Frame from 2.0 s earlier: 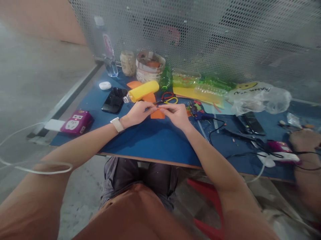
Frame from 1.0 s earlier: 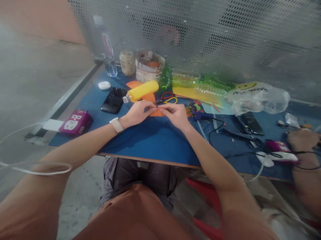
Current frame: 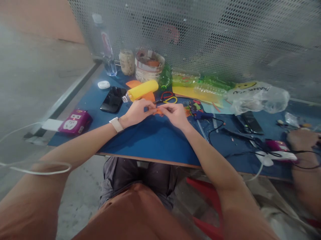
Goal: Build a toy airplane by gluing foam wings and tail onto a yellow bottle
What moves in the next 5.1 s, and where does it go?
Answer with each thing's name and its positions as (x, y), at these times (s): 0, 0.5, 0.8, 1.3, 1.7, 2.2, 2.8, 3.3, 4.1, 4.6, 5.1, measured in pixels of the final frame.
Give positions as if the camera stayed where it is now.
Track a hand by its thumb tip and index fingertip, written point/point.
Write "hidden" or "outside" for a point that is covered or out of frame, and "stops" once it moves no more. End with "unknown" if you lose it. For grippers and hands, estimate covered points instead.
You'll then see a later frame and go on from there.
small orange sheet rolled into a tube: (158, 111) (157, 111) (157, 110) (157, 110) (157, 111) (157, 112) (155, 116) (156, 113) (155, 105) (153, 101) (153, 101)
blue and green hot glue gun: (197, 111) (197, 111) (197, 111) (197, 111) (197, 111) (197, 111) (197, 111) (197, 106) (196, 98) (176, 104) (169, 112)
left hand: (157, 111)/(154, 113) (156, 110)/(154, 114) (156, 111)/(154, 114) (156, 111)/(155, 112) (156, 112)/(157, 112) (157, 114)/(158, 112) (156, 115)/(157, 112) (156, 113)/(156, 109) (155, 106)/(154, 103) (152, 103)/(151, 99) (152, 102)/(150, 99)
right hand: (156, 108)/(156, 110) (155, 110)/(156, 110) (156, 110)/(156, 111) (155, 111)/(156, 110) (155, 112)/(157, 113) (155, 114)/(156, 114) (154, 115)/(156, 114) (188, 111)/(184, 108) (191, 105)/(193, 101) (174, 100)/(173, 108) (167, 109)/(169, 114)

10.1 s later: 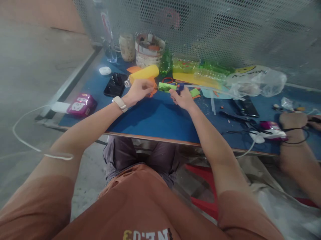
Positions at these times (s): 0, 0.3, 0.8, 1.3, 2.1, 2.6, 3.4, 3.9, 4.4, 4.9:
blue and green hot glue gun: (171, 87) (172, 86) (172, 85) (182, 83) (190, 89) (197, 94) stops
left hand: (153, 90)/(152, 88) (153, 90)/(151, 88) (154, 92)/(153, 89) (156, 91)/(154, 89) (155, 90)/(152, 87) (155, 90)/(152, 88) (158, 93)/(157, 92) (158, 91)/(154, 93) (159, 90)/(154, 93) (160, 90)/(154, 94)
right hand: (165, 88)/(171, 95) (168, 87)/(173, 95) (169, 86)/(173, 96) (177, 87)/(183, 89) (176, 87)/(178, 83) (153, 89)/(157, 90) (159, 89)/(160, 88) (159, 87)/(161, 87) (161, 87)/(161, 86) (159, 87)/(162, 85)

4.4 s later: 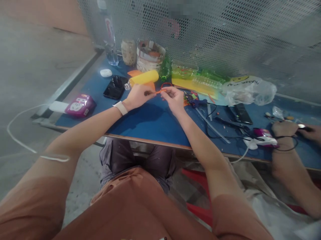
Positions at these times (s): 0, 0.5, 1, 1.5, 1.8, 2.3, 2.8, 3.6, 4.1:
left hand: (158, 94)/(153, 97) (160, 94)/(154, 97) (159, 95)/(155, 96) (158, 94)/(154, 96) (158, 95)/(155, 96) (158, 97)/(159, 95) (158, 99)/(161, 95) (155, 99)/(162, 94) (155, 101)/(163, 94)

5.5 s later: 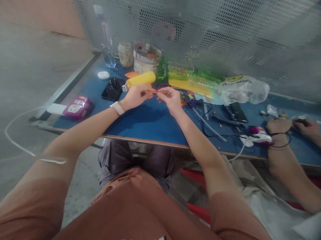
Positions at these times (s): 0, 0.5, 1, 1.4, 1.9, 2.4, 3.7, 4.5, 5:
small orange sheet rolled into a tube: (154, 92) (152, 96) (150, 101) (150, 102) (149, 104) (149, 104) hidden hidden hidden
yellow bottle with orange wings: (140, 80) (140, 80) (141, 80) (141, 80) (155, 73) (165, 79) (153, 110) (156, 113) (157, 111)
left hand: (155, 93)/(154, 94) (151, 96)/(148, 96) (139, 84)/(137, 77) (140, 90)/(136, 77) (149, 88)/(145, 74) (152, 97)/(155, 82) (150, 101)/(155, 96) (147, 109)/(154, 102) (149, 107)/(157, 93)
right hand: (155, 93)/(159, 93) (152, 98)/(155, 98) (151, 102)/(152, 103) (150, 103)/(152, 104) (158, 90)/(157, 89) (164, 86)/(167, 88) (156, 100)/(157, 101) (152, 99)/(151, 102) (154, 99)/(154, 104)

